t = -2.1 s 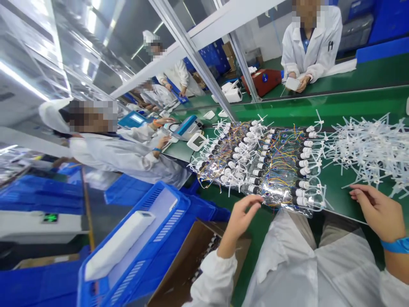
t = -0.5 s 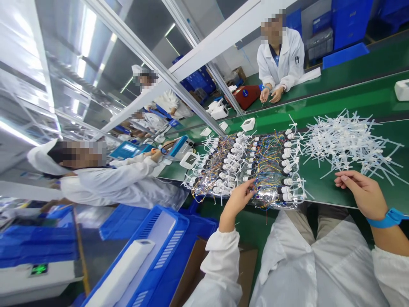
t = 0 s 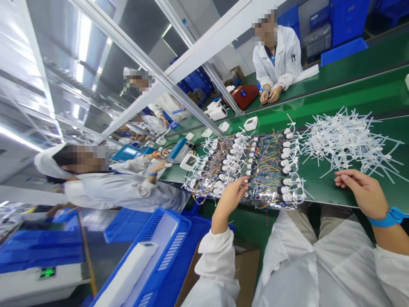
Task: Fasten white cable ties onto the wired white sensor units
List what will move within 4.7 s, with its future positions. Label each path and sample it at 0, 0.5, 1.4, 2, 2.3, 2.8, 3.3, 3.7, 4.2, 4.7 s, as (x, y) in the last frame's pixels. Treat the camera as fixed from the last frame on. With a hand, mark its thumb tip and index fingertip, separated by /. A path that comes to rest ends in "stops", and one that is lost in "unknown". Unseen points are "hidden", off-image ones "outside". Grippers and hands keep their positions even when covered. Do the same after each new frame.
left hand: (246, 187)/(251, 180) (239, 177)/(244, 174) (223, 165)/(228, 164) (243, 175)/(247, 174) (245, 176)/(249, 170) (239, 175)/(246, 171) (230, 171)/(239, 167) (225, 168)/(232, 163) (211, 156)/(216, 148) (247, 149)/(250, 141)

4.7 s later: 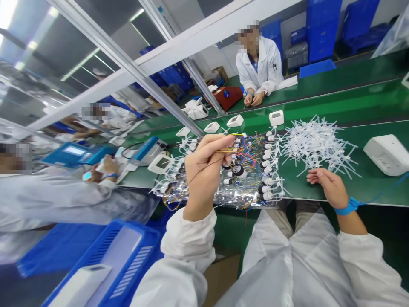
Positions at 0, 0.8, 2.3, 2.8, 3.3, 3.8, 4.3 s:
wired white and black sensor unit: (238, 171) (283, 173) (296, 175) (298, 178) (287, 174) (285, 172) (289, 168)
wired white and black sensor unit: (228, 175) (294, 172) hidden hidden (310, 179) (315, 180) (316, 175)
left hand: (228, 148)/(232, 140) (286, 159)/(293, 156) (303, 169)/(307, 170) (303, 174)/(308, 176) (293, 167)/(295, 169) (283, 162)/(285, 165) (280, 152)/(281, 154)
right hand: (317, 171)/(309, 173) (314, 172)/(307, 172) (312, 173)/(308, 168) (317, 170)/(312, 174) (334, 164)/(329, 170) (342, 165)/(334, 169) (344, 165)/(338, 168)

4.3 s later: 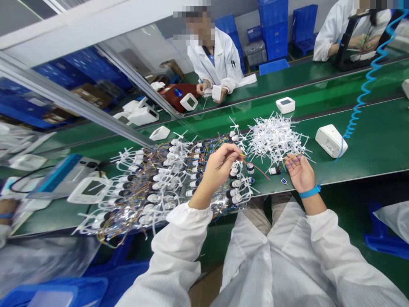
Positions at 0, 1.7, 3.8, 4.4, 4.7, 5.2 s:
wired white and black sensor unit: (250, 168) (270, 197) (280, 219) (283, 221) (278, 220) (275, 220)
left hand: (238, 153)/(240, 155) (276, 181)/(281, 185) outside (286, 230)/(282, 212) (284, 230)/(281, 209) (279, 224)/(280, 218)

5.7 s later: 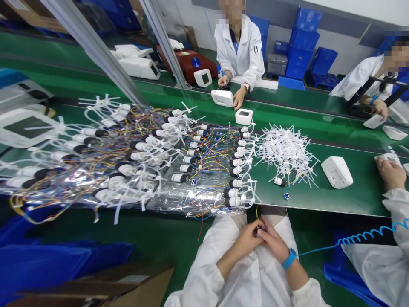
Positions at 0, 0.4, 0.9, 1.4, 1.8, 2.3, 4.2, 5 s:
wired white and black sensor unit: (258, 230) (257, 228) (261, 239) (262, 237) (267, 238) (263, 227) (281, 187) (277, 176)
wired white and black sensor unit: (279, 182) (279, 182) (282, 182) (299, 185) (307, 187) (304, 183) hidden hidden
left hand: (264, 237)/(264, 231) (267, 227)/(262, 224) (272, 249)/(271, 239) (272, 247)/(272, 238) (279, 248)/(278, 241) (273, 232)/(273, 227) (286, 185)/(285, 180) (279, 173)/(277, 171)
right hand: (260, 230)/(260, 213) (276, 228)/(267, 224) (280, 183)/(274, 177) (298, 186)/(293, 180) (304, 187)/(300, 181) (279, 179)/(280, 169) (293, 177)/(294, 175) (292, 173)/(295, 174)

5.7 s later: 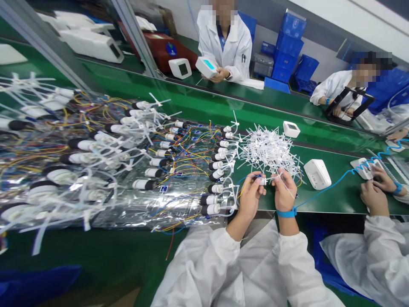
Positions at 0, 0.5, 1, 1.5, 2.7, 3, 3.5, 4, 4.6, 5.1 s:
left hand: (261, 178)/(259, 174) (262, 179)/(258, 175) (265, 180)/(260, 176) (268, 181)/(263, 177) (260, 178)/(256, 174) stops

